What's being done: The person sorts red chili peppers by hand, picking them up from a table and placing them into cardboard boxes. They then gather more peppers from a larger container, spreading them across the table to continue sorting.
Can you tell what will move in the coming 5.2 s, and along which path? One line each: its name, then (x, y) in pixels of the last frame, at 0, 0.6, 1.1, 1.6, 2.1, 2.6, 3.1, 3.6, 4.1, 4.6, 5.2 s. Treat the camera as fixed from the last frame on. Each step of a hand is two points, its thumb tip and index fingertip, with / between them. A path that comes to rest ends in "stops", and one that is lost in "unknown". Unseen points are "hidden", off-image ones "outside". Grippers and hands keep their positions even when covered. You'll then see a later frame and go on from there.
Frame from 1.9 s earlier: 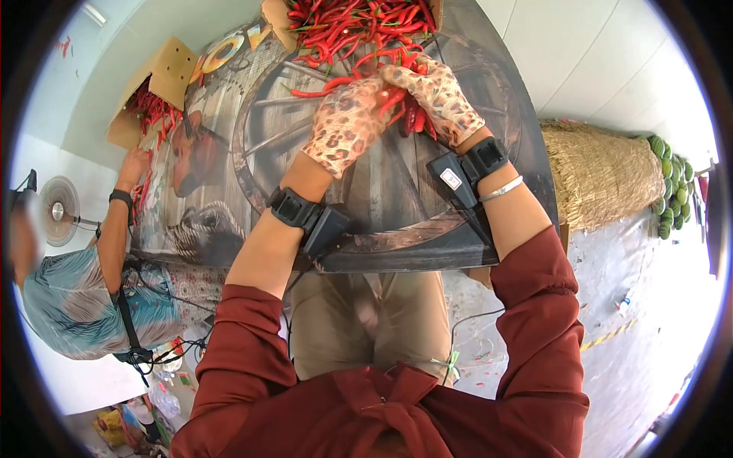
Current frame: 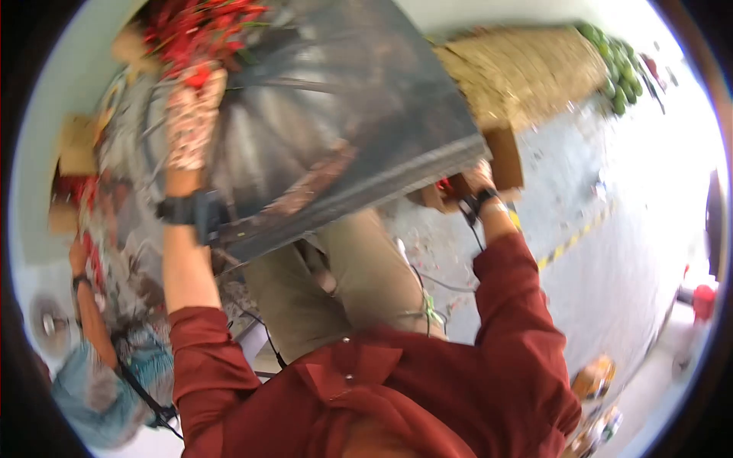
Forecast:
bunch of red chili peppers: hidden (205, 77) (205, 77) (205, 77) (205, 77) (219, 79) (237, 63) (236, 68) (211, 45) (265, 26) (278, 20)
left hand: (209, 83)/(207, 71) (158, 87)/(156, 88) (172, 109)/(162, 103) (178, 105)/(169, 93) (184, 100)/(175, 89) (215, 92)/(217, 68) (226, 72)/(231, 23) (231, 80)/(231, 51) (217, 51)/(220, 43) (273, 50)/(252, 24) (267, 48)/(235, 17)
right hand: (456, 156)/(462, 152) outside (263, 12)/(258, 22) (269, 12)/(265, 19) (270, 12)/(263, 19) (270, 14)/(264, 18) (269, 15)/(261, 21) (269, 15)/(261, 21) (229, 52)/(231, 24) (232, 43)/(228, 34) (257, 25)/(250, 21)

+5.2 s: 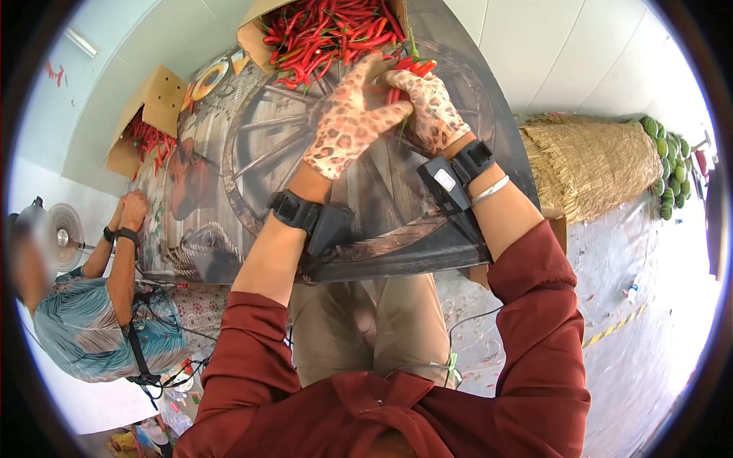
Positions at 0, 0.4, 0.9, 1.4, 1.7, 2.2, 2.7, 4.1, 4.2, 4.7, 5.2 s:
bunch of red chili peppers: (409, 78) (408, 87) (416, 83) (418, 81) (395, 99) (389, 102) (522, 153) hidden hidden hidden hidden
red chili pepper: hidden hidden hidden hidden hidden hidden hidden hidden hidden (332, 93) (346, 157)
left hand: (399, 104)/(374, 61) (324, 136)/(306, 118) (396, 155)/(383, 138) (368, 121)/(364, 113) (353, 107)/(349, 96) (363, 117)/(367, 95) (361, 115)/(362, 105) (340, 99)/(348, 93) (312, 91)/(330, 90) (334, 97)/(338, 82) (337, 100)/(341, 86)
right hand: (394, 78)/(387, 71) (396, 99)/(393, 75) (401, 89)/(403, 68) (406, 94)/(406, 69) (381, 89)/(375, 89) (370, 99)/(369, 94) (543, 136)/(535, 131) (523, 94)/(508, 94) (422, 89)/(415, 92) (334, 120)/(336, 119) (343, 123)/(341, 116)

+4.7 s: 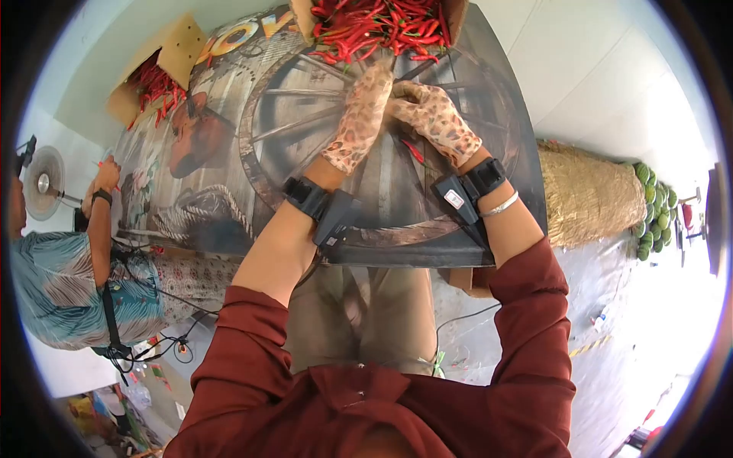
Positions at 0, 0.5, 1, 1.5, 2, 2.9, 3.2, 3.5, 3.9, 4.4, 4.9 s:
red chili pepper: (384, 78) (384, 144) (377, 152) (375, 156) (372, 159) (399, 108) (408, 92) (410, 92) (409, 85) (444, 89) (458, 98)
left hand: (387, 83)/(389, 69) (393, 86)/(393, 74) (393, 85)/(396, 74) (397, 85)/(400, 76) (401, 82)/(404, 74) (404, 85)/(399, 79) (401, 99)/(402, 87) (396, 98)/(400, 90) (382, 80)/(395, 86) (362, 67)/(390, 77) (422, 139)/(428, 124)
right hand: (387, 105)/(384, 105) (394, 110)/(390, 103) (400, 105)/(391, 98) (399, 121)/(387, 108) (399, 123)/(389, 111) (403, 117)/(395, 109) (423, 91)/(416, 87) (418, 97)/(412, 92) (436, 81)/(430, 77) (450, 78)/(441, 75) (464, 73)/(450, 73)

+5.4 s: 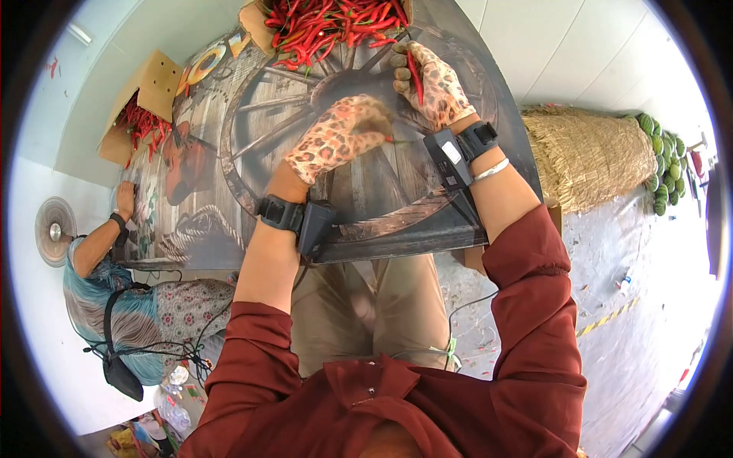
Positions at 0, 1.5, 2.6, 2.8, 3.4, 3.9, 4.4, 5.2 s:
red chili pepper: (415, 76) (404, 89) (403, 88) (405, 90) (414, 94) (413, 95) (418, 89) (418, 91)
heap of red chili peppers: hidden (336, 24) (338, 61) (339, 64) (367, 62) (362, 57) (351, 92) (328, 102)
left hand: (383, 139)/(387, 127) (342, 60)/(293, 26) (330, 87)/(323, 60) (336, 84)/(324, 51) (403, 31)/outside (393, 32)/(384, 10) (375, 67)/(386, 41) (290, 135)/(287, 111)
right hand: (416, 47)/(398, 50) (397, 52)/(375, 51) (392, 55)/(371, 52) (392, 56)/(372, 54) (393, 87)/(387, 57) (397, 74)/(389, 55) (404, 66)/(391, 56) (406, 53)/(385, 52)

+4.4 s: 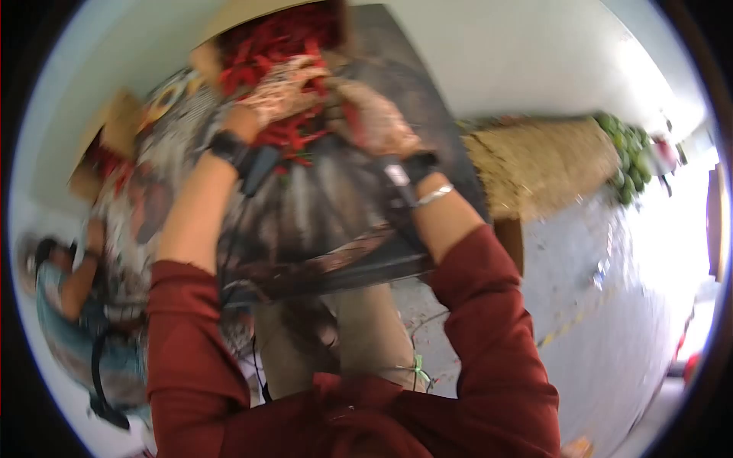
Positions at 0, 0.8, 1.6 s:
heap of red chili peppers: (292, 126) (266, 141) (274, 117)
left hand: (314, 100)/(324, 71) (233, 175)/(230, 151) (240, 129)/(233, 114)

